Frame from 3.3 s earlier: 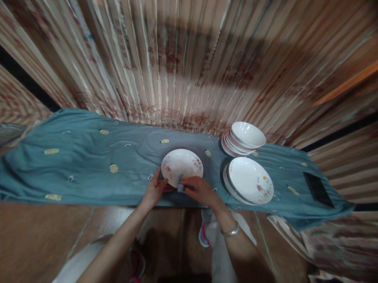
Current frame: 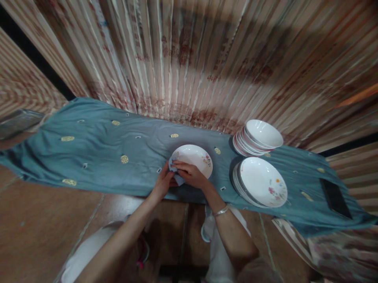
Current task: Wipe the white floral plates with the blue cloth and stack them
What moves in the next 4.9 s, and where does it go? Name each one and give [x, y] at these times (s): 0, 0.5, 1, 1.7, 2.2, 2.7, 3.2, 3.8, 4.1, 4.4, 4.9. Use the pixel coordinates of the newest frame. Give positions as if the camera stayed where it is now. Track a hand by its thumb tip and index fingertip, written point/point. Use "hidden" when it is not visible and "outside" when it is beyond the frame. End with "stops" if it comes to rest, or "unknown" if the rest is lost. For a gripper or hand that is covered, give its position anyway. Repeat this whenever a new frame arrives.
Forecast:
blue cloth: [174, 168] [185, 181] [195, 179] [201, 162] [199, 154] [188, 153] [180, 159] [183, 171] [190, 172] [194, 172] [202, 164]
right hand: [177, 171]/[169, 167] [185, 179]/[178, 180] [196, 178]/[194, 180] [202, 165]/[198, 166] [197, 162]/[192, 159] [190, 165]/[182, 155] [183, 169]/[173, 166] [187, 177]/[182, 179] [191, 177]/[186, 180] [197, 175]/[194, 180] [203, 168]/[202, 171]

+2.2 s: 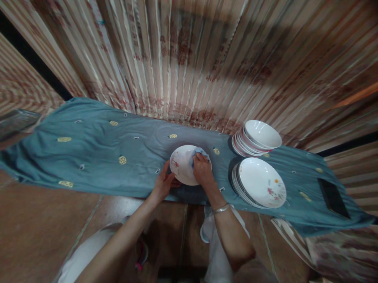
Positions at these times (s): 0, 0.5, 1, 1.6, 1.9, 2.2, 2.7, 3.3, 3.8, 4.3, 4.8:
blue cloth: [198, 155] [187, 154] [178, 160] [182, 172] [189, 173] [193, 173] [201, 165] [200, 153] [195, 151] [182, 153] [177, 163]
right hand: [196, 163]/[191, 159] [189, 166]/[181, 156] [181, 170]/[172, 166] [186, 178]/[181, 180] [190, 178]/[185, 181] [196, 176]/[193, 181] [202, 169]/[201, 171] [197, 162]/[193, 159] [190, 161]/[186, 153] [180, 163]/[175, 154] [178, 173]/[170, 170]

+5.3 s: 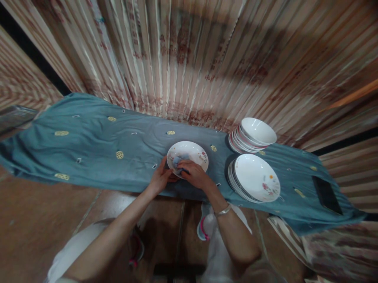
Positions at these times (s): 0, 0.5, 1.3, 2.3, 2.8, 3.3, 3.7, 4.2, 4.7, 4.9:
white floral plate: [187, 160] [187, 160] [186, 159] [185, 166] [185, 164] [182, 165] [178, 163] [174, 161] stops
blue cloth: [178, 164] [197, 157] [200, 161] [185, 155] [175, 151] [180, 150] [187, 149] [188, 156] [191, 169] [188, 171]
left hand: [175, 169]/[168, 157] [176, 169]/[169, 155] [187, 181]/[192, 177] [174, 163]/[172, 164] [168, 160]/[171, 160] [166, 157]/[170, 156] [162, 159]/[167, 154] [158, 160]/[163, 152] stops
right hand: [183, 172]/[174, 169] [195, 164]/[191, 160] [200, 163]/[196, 161] unknown

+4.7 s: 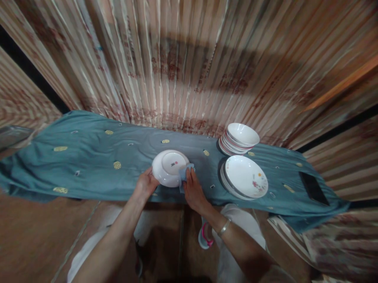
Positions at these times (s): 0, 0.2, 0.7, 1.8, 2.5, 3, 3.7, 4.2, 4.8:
blue cloth: [186, 175] [184, 177] [174, 179] [157, 162] [154, 161] [167, 153] [180, 157] [185, 162] [174, 167]
right hand: [184, 182]/[186, 168] [185, 187]/[183, 172] [179, 191]/[168, 181] [154, 178]/[150, 176] [159, 158]/[156, 159] [169, 153]/[167, 150] [182, 160]/[179, 153] [183, 168]/[182, 161] [173, 176]/[171, 167]

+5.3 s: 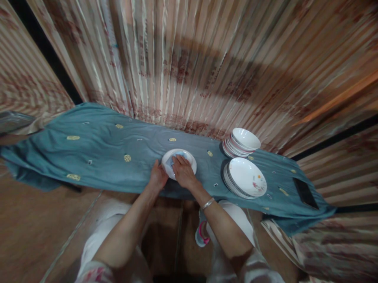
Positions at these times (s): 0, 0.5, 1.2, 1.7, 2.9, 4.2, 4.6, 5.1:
blue cloth: [175, 160] [179, 155] [189, 159] [185, 165] [166, 154] [184, 151] [192, 159] [195, 165]
right hand: [173, 165]/[171, 157] [173, 163]/[174, 154] [183, 168]/[182, 160] [183, 174]/[181, 164] [162, 165]/[160, 164] [186, 152]/[184, 150] [193, 160]/[191, 155] [192, 169]/[194, 161]

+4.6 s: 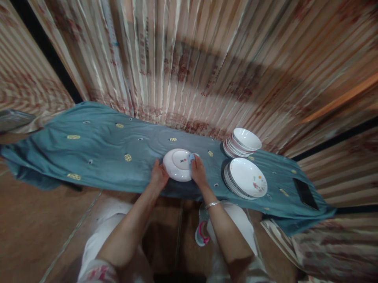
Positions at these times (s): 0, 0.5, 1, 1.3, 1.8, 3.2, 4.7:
blue cloth: [192, 159] [195, 165] [191, 172] [180, 173] [181, 168] [200, 166] [168, 162]
left hand: [158, 160]/[167, 157] [159, 160]/[167, 156] [159, 160]/[168, 156] [162, 159]/[170, 155] [178, 159]/[175, 156] [173, 170]/[167, 160] [160, 157]/[168, 160]
right hand: [193, 160]/[192, 154] [192, 169]/[195, 161] [185, 179]/[191, 168] [179, 185]/[176, 171] [187, 178]/[181, 165] [204, 172]/[201, 163] [168, 176]/[160, 169]

